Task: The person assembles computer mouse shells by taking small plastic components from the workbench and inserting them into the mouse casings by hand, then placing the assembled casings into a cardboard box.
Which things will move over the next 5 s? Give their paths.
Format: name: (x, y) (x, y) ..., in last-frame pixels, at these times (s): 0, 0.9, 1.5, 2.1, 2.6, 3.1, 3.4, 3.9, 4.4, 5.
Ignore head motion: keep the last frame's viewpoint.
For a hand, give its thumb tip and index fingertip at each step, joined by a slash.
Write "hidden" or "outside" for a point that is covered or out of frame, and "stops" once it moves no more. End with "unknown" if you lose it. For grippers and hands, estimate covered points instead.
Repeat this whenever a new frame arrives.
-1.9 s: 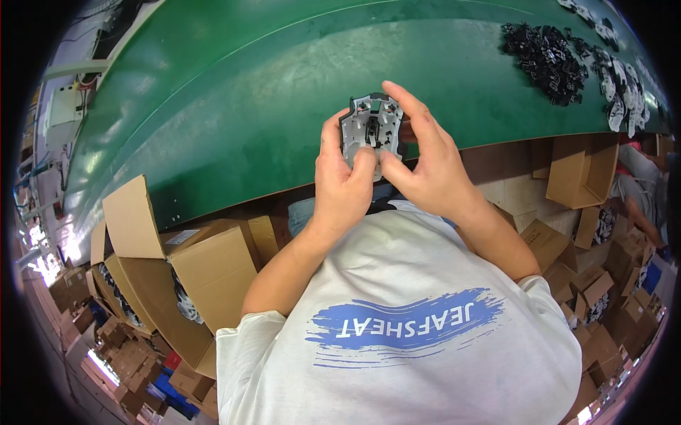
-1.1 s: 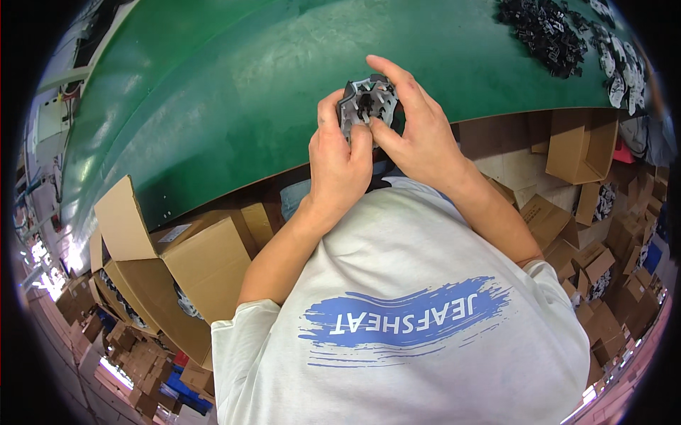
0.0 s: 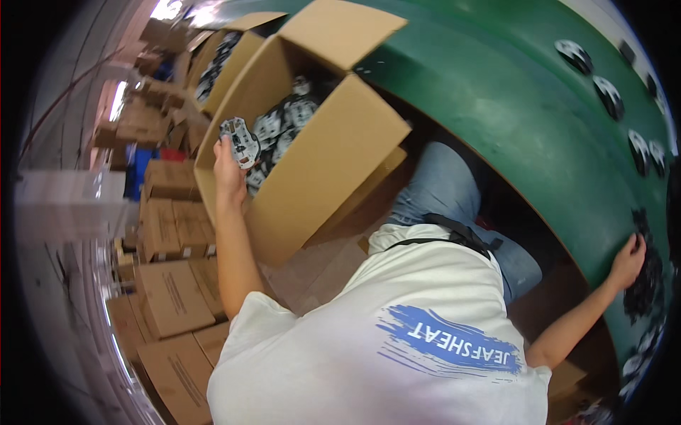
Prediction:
grey and black mouse shell: (574, 56) (574, 56) (546, 110) (571, 122) (572, 113) (578, 141) (582, 150) (583, 163) (583, 168) (573, 177)
small black plastic clip: hidden (617, 245) (606, 222) (578, 165) (562, 153) (590, 144) (591, 146) (589, 156) (589, 161) (579, 174)
left hand: (223, 137)/(233, 132) (551, 57)/(556, 32) (542, 104)/(536, 94) (551, 97)/(576, 120) (548, 89)/(577, 118) (562, 111)/(589, 139) (567, 121)/(591, 149) (574, 133)/(592, 160) (567, 132)/(593, 158) (568, 179)/(579, 162)
right hand: (633, 233)/(639, 234) (614, 238)/(620, 235) (602, 222)/(608, 219) (570, 167)/(584, 146) (562, 167)/(575, 146) (589, 155)/(620, 128) (590, 155)/(610, 130) (591, 164)/(605, 146) (591, 187)/(607, 165) (590, 183)/(604, 161)

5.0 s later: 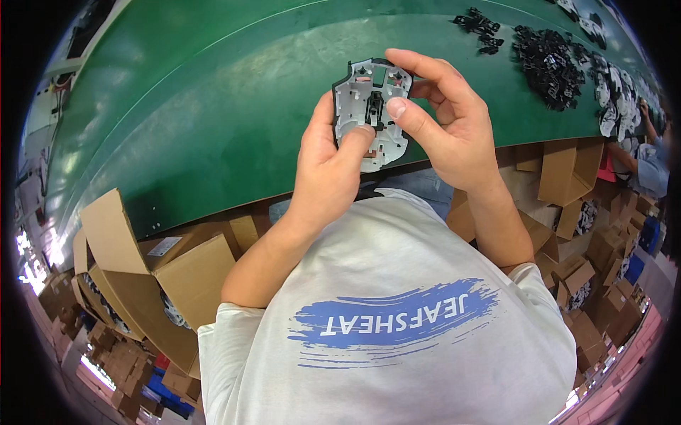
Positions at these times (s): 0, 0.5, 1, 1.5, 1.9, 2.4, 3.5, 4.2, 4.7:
grey and black mouse shell: (371, 114) (374, 107) (371, 112) (133, 301) (195, 343) hidden hidden hidden hidden
grey and black mouse shell: outside outside outside outside outside outside (338, 118) (359, 127) (368, 124)
small black plastic clip: hidden hidden hidden hidden (488, 46) (475, 66) (335, 117) (353, 125) (365, 123)
left hand: (366, 128)/(364, 85) (358, 123)/(353, 83) (356, 128)/(351, 88) (118, 330)/(111, 286) (183, 346)/(185, 345) (97, 245)/(82, 237) (271, 94)/(338, 68) (307, 97)/(365, 80) (312, 117)/(370, 100)
right hand: (394, 108)/(391, 55) (381, 123)/(387, 59) (380, 130)/(384, 68) (491, 42)/(506, 31) (484, 50)/(487, 38) (475, 66)/(475, 50) (355, 119)/(357, 108) (390, 129)/(376, 110) (388, 109)/(377, 74)

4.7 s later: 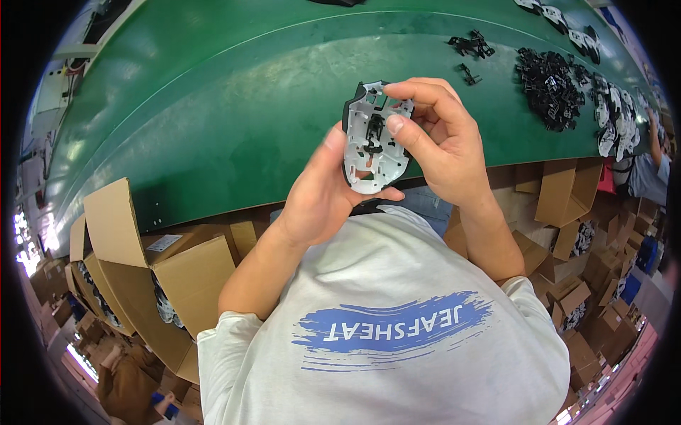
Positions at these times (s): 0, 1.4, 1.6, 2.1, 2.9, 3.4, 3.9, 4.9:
grey and black mouse shell: (377, 136) (364, 137) (364, 138) (257, 183) (205, 337) hidden hidden hidden
grey and black mouse shell: outside outside outside outside outside outside outside (377, 139)
small black plastic clip: (373, 135) (362, 136) (361, 135) (265, 181) hidden hidden hidden hidden
small black plastic clip: hidden hidden hidden hidden (461, 93) (460, 110) (436, 102) (374, 132)
left hand: (325, 125)/(379, 114) (354, 153)/(351, 125) (356, 152)/(351, 123) (231, 180)/(259, 145) (192, 332)/(193, 331) (213, 59)/(204, 30) (299, 4)/outside (339, 98)/(391, 106)
right hand: (396, 123)/(388, 89) (372, 148)/(380, 89) (372, 148)/(379, 86) (464, 79)/(474, 62) (462, 92)/(458, 75) (452, 105)/(449, 87) (441, 101)/(443, 91) (400, 137)/(394, 124)

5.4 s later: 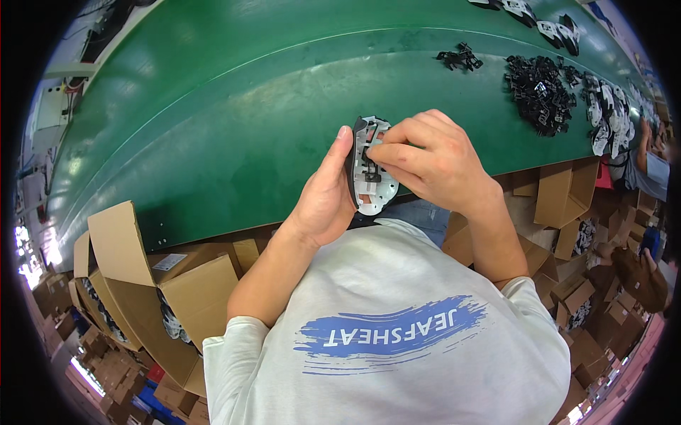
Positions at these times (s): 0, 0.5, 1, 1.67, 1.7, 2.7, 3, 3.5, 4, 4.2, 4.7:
grey and black mouse shell: (371, 165) (381, 169) (382, 172) (370, 138) (377, 137) (365, 143) (366, 143) (174, 252) (200, 360) (212, 350) hidden
small black plastic clip: (370, 164) (374, 166) (377, 167) (374, 130) (381, 131) (364, 144) (365, 143) hidden hidden hidden hidden
left hand: (339, 129)/(382, 134) (356, 140)/(395, 138) (345, 140)/(390, 132) (361, 157)/(358, 123) (369, 152)/(368, 121) (355, 157)/(350, 128) (354, 156)/(348, 124) (155, 270)/(160, 237) (188, 363)/(195, 357) (208, 357)/(216, 355) (148, 176)/(140, 161)
right hand: (389, 162)/(380, 156) (393, 164)/(390, 157) (399, 177)/(392, 152) (394, 154)/(395, 100) (403, 156)/(408, 95) (378, 160)/(384, 105) (380, 155)/(386, 100) (444, 53)/(455, 32) (456, 55)/(465, 37) (463, 69)/(466, 55) (452, 99)/(457, 94)

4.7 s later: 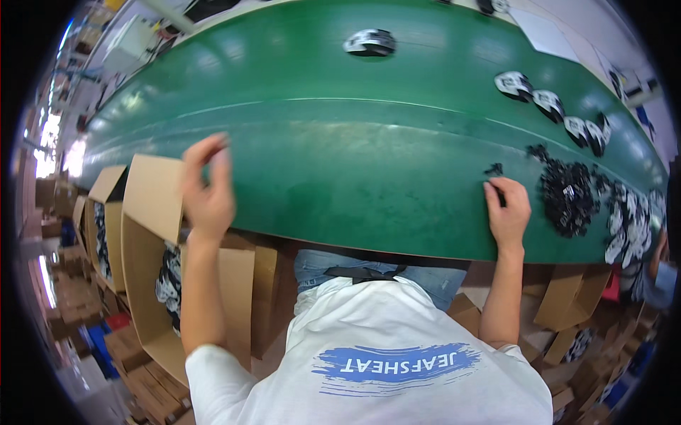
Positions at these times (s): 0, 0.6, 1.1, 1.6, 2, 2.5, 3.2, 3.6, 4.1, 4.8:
grey and black mouse shell: (369, 44) (347, 42) (374, 177) (405, 180) (426, 204) (425, 215) (431, 219) (429, 222) (435, 216) (416, 203)
small black plastic clip: (500, 198) (476, 205) (481, 210) (487, 215) (448, 224) (429, 211) (432, 214) (428, 214) (436, 215) (417, 201)
left hand: (220, 153)/(219, 137) (355, 52)/(345, 26) (342, 160)/(379, 155) (376, 158)/(410, 161) (400, 181)/(432, 186) (405, 188)/(435, 195) (410, 194)/(438, 203) (410, 198)/(440, 202) (414, 199)/(437, 204) (404, 212)/(408, 192)
right hand: (490, 184)/(496, 180) (489, 204)/(498, 193) (484, 205)/(489, 201) (488, 218)/(492, 215) (459, 229)/(459, 225) (441, 213)/(449, 211) (442, 213)/(449, 210) (442, 225)/(447, 212) (453, 213)/(460, 179) (419, 219)/(443, 174)

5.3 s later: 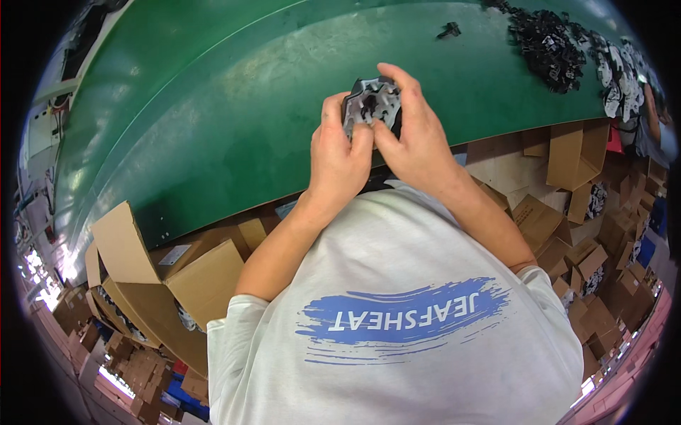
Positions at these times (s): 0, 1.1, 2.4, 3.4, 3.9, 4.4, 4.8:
grey and black mouse shell: (372, 109) (234, 345) hidden hidden hidden hidden hidden
grey and black mouse shell: outside outside outside (399, 102) (397, 109) (408, 105) (381, 109)
small black plastic clip: (448, 31) (456, 48) (463, 77) (398, 97) (394, 105) (408, 104) (382, 104)
left hand: (357, 122)/(352, 103) (232, 349)/(236, 348) outside (363, 91)/(387, 64) (353, 94)/(385, 70) (371, 103)/(397, 82) (370, 119)/(371, 93)
right hand: (379, 121)/(387, 68) (461, 49)/(464, 40) (466, 84)/(463, 79) (410, 100)/(415, 96) (410, 122)/(411, 97) (425, 95)/(427, 53) (398, 118)/(404, 65)

